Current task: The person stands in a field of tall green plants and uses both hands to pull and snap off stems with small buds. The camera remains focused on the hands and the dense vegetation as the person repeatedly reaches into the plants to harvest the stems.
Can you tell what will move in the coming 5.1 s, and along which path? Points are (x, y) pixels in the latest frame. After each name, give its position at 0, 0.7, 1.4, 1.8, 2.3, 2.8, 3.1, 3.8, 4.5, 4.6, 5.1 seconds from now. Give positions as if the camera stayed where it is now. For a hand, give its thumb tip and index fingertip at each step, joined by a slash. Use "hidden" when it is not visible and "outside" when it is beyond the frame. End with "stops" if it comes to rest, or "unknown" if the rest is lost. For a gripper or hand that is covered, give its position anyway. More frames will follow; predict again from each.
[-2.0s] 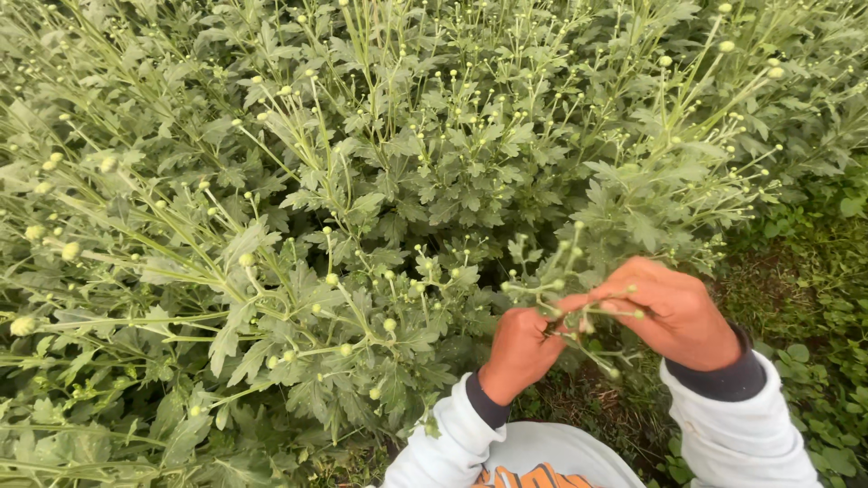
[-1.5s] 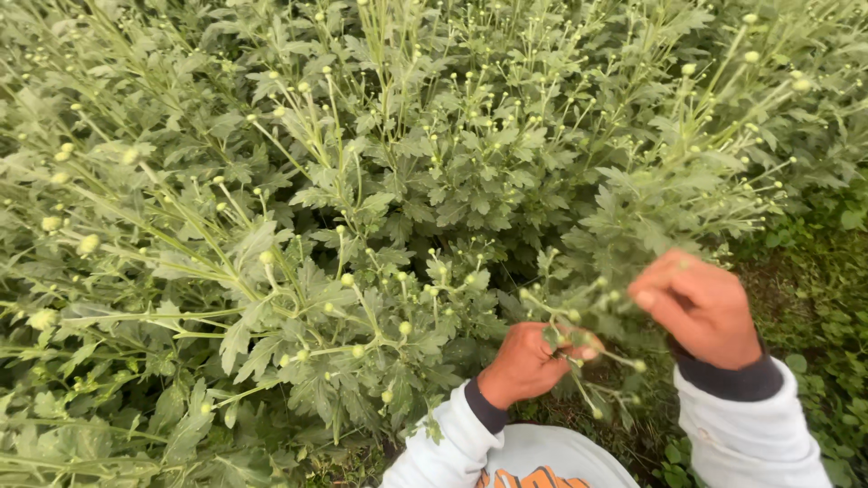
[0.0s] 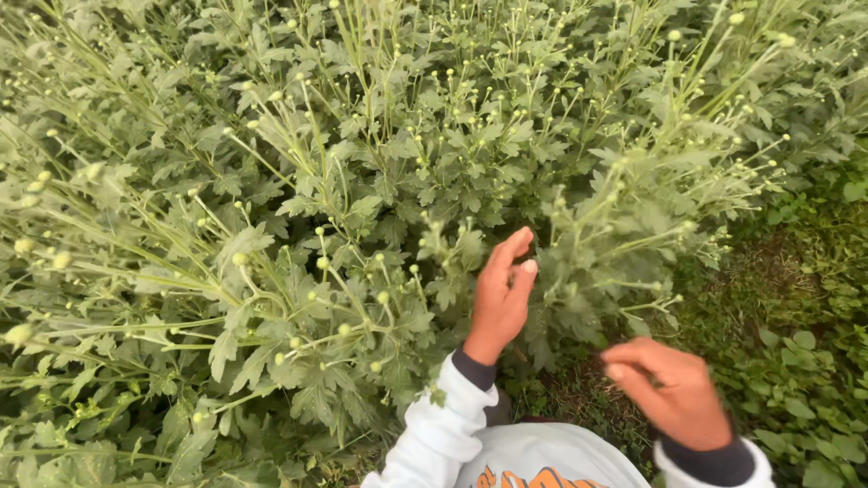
slender plant stem with small buds: (583, 264) (602, 277) (588, 273) (574, 272) (585, 285) (572, 281) (583, 281) (572, 277) (567, 269) (567, 266) (576, 276)
thin green bud sprig: hidden (679, 308) (717, 305) hidden hidden hidden hidden hidden hidden hidden hidden
left hand: (532, 263)/(527, 229) (598, 285)/(600, 272) (573, 280)/(583, 276) (549, 271)/(552, 283) (581, 294)/(585, 291) (545, 270)/(551, 242) (556, 284)/(567, 254) (537, 287)/(549, 285) (527, 289)/(542, 290) (524, 288)/(539, 289) (474, 273)/(454, 246)
right hand: (617, 363)/(607, 355) (601, 289)/(603, 280) (671, 292)/(652, 286) (587, 313)/(584, 307) (588, 308)/(580, 286) (603, 468)/(559, 384) (527, 422)/(518, 417) (539, 308)/(551, 290) (560, 294)/(553, 284) (557, 297)/(553, 292) (513, 356)/(513, 352)

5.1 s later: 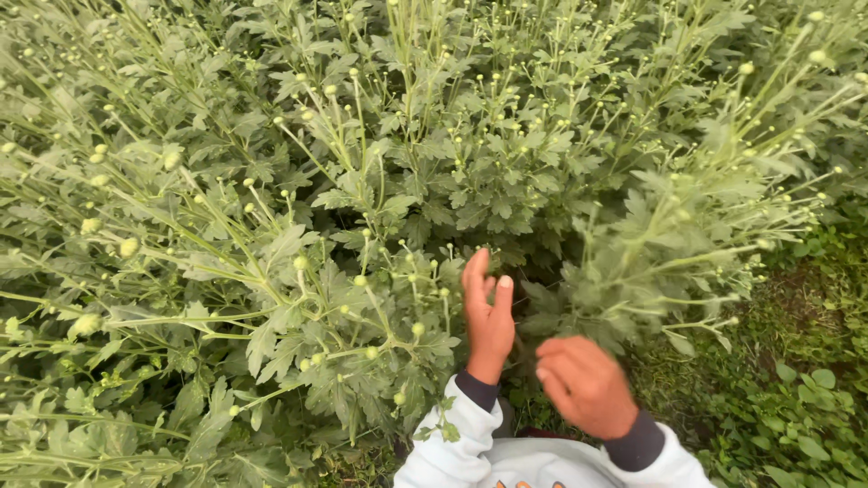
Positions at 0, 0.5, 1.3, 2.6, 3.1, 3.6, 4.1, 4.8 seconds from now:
slender plant stem with small buds: (610, 291) (614, 270) (564, 272) hidden hidden hidden hidden hidden
tall leafy stem with large buds: (726, 163) (726, 163) (726, 163) (726, 163) (672, 144) (619, 157) (563, 166) (527, 178)
left hand: (505, 279)/(485, 250) (447, 290)/(423, 263) (464, 296)/(466, 278) (655, 234)/(651, 220) (645, 213)/(629, 197) (616, 221)/(596, 216) (606, 231)/(592, 225) (542, 226)/(530, 224)
right hand: (539, 367)/(539, 363) (535, 245)/(541, 227) (549, 372)/(546, 374) (673, 288)/(674, 280) (622, 283)/(623, 275) (603, 271)/(611, 270) (608, 283)/(609, 273) (586, 297)/(583, 284)

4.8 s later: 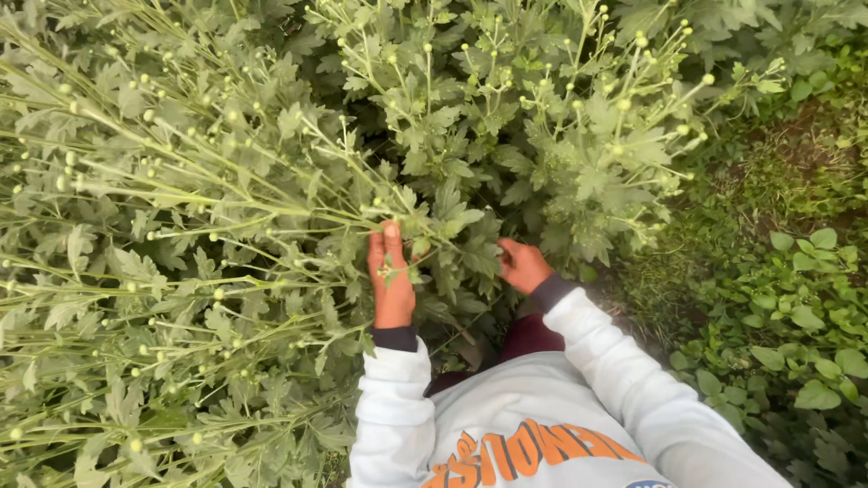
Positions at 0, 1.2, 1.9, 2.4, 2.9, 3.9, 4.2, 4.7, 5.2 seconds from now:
tall leafy stem with large buds: (312, 206) (352, 193) (398, 175) (375, 178) (373, 169) (458, 126) (424, 120) (503, 119) (440, 140)
long leafy side shoot: hidden hidden hidden hidden (600, 198) (595, 168) (561, 251) hidden hidden
left hand: (389, 230)/(387, 221) (448, 250)/(451, 247) (464, 238)/(458, 227) (461, 237)/(457, 225) (460, 214)/(453, 204) (493, 205)/(466, 206) (468, 194)/(450, 182) (525, 196)/(492, 196) (486, 215)/(477, 222)
right hand: (496, 265)/(494, 249) (510, 233)/(504, 220) (507, 250)/(507, 227) (486, 245)/(488, 233) (512, 242)/(512, 234) (538, 213)/(541, 219) (597, 290)/(599, 277) (546, 230)/(558, 232) (522, 225)/(517, 226)

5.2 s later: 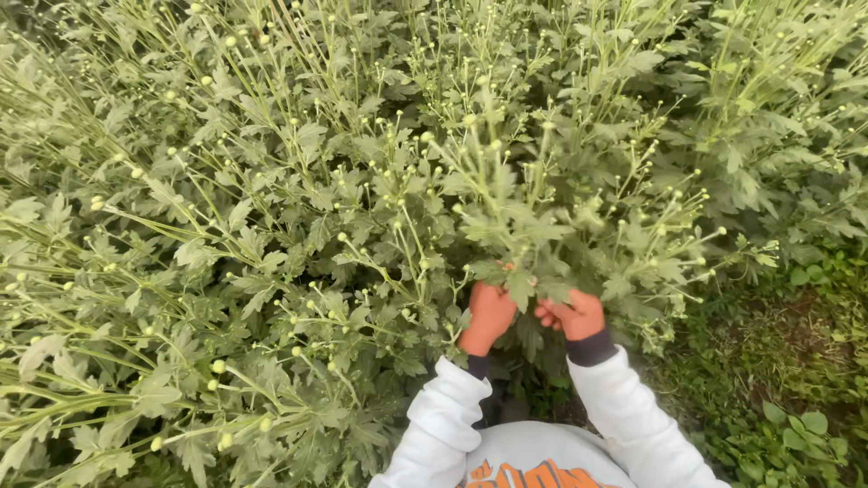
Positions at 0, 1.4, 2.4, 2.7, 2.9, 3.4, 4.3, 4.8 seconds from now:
tall leafy stem with large buds: (505, 217) (534, 261) (527, 263) (526, 265) (533, 273) (535, 236) (637, 280) (644, 290)
left hand: (520, 286)/(511, 290) (532, 312)/(523, 317) (532, 312)/(525, 310) (532, 311)/(527, 307) (533, 312)/(527, 307) (534, 301)/(524, 293) (541, 298)/(541, 271) (564, 268)/(566, 263)
right hand: (546, 304)/(542, 304) (626, 235)/(627, 257) (625, 232)/(620, 246) (612, 248)/(622, 218) (579, 260)/(587, 256) (620, 271)/(626, 272) (585, 309)/(600, 299) (584, 321)/(595, 307)

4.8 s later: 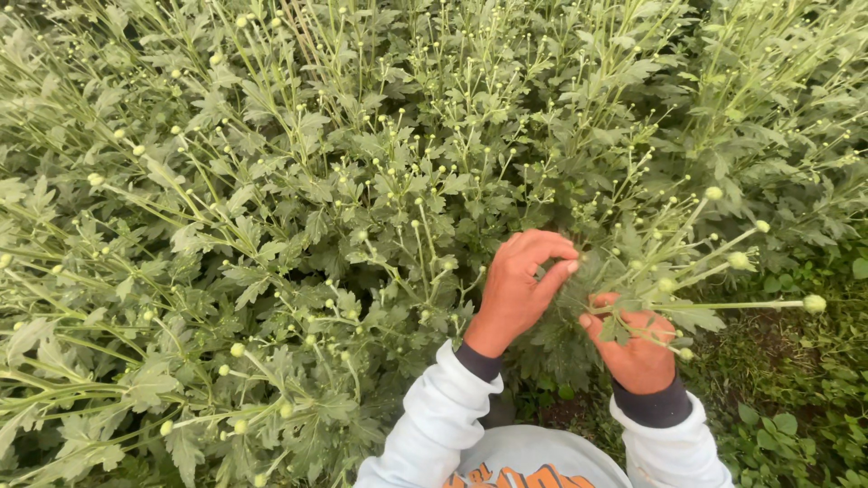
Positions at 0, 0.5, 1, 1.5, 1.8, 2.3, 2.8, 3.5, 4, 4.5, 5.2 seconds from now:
tall leafy stem with large buds: (648, 287) (637, 246) (573, 295) (573, 285) (508, 206) (486, 211) hidden hidden hidden hidden hidden
branching leafy stem with tiny buds: hidden hidden hidden hidden hidden (630, 269) (630, 269) (529, 242) (515, 245) (489, 254) (500, 251)
left hand: (577, 263)/(579, 258) (538, 243)/(543, 226) (572, 265)/(579, 248) (523, 263)/(541, 251) (692, 382)/(695, 373) (586, 274)/(554, 238) (489, 287)/(469, 270) (544, 292)/(524, 267) (508, 271)/(508, 269) (470, 289)/(470, 287) (491, 285)/(490, 285)
right hand: (588, 318)/(599, 304) (582, 286)/(596, 277) (558, 312)/(564, 313) (555, 306)/(563, 303) (515, 314)/(515, 281) (524, 356)/(527, 355) (588, 362)/(588, 365) (529, 333)/(532, 324) (538, 329)/(544, 322) (534, 327)/(539, 319) (520, 335)/(529, 339)

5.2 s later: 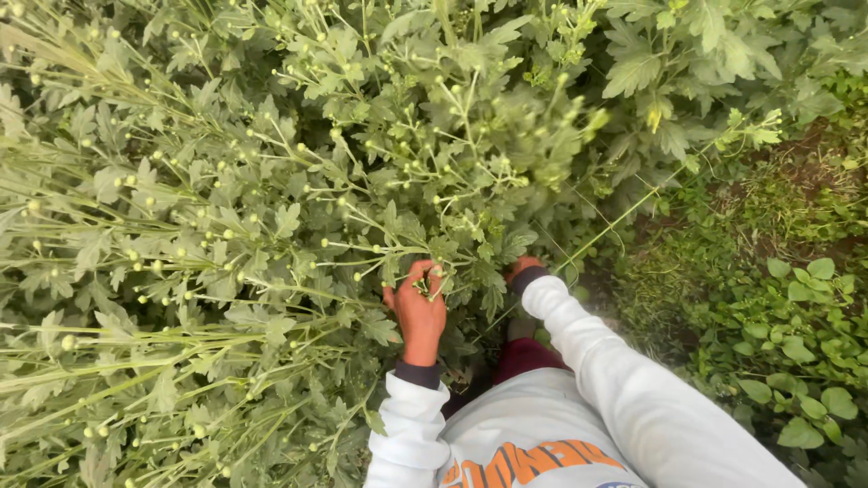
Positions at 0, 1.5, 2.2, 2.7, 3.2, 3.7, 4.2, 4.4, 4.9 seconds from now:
branching leafy stem with tiny buds: (434, 233) (415, 234) (433, 234) (443, 239) (485, 264) (511, 268) (516, 284) (515, 293) (503, 291)
left hand: (438, 271)/(437, 269) (425, 268)/(425, 262) (447, 277)/(448, 262) (459, 284)/(459, 263) (498, 311)/(492, 298) (517, 314)/(513, 299) (518, 334)/(515, 320) (517, 337)/(514, 324) (507, 334)/(504, 320)
right hand: (506, 278)/(517, 277) (568, 274)/(573, 278) (514, 269)/(518, 268) (556, 304)/(554, 294) (525, 305)/(532, 320) (551, 298)/(561, 294) (592, 296)/(613, 272) (577, 288)/(581, 286) (618, 279)/(616, 278)

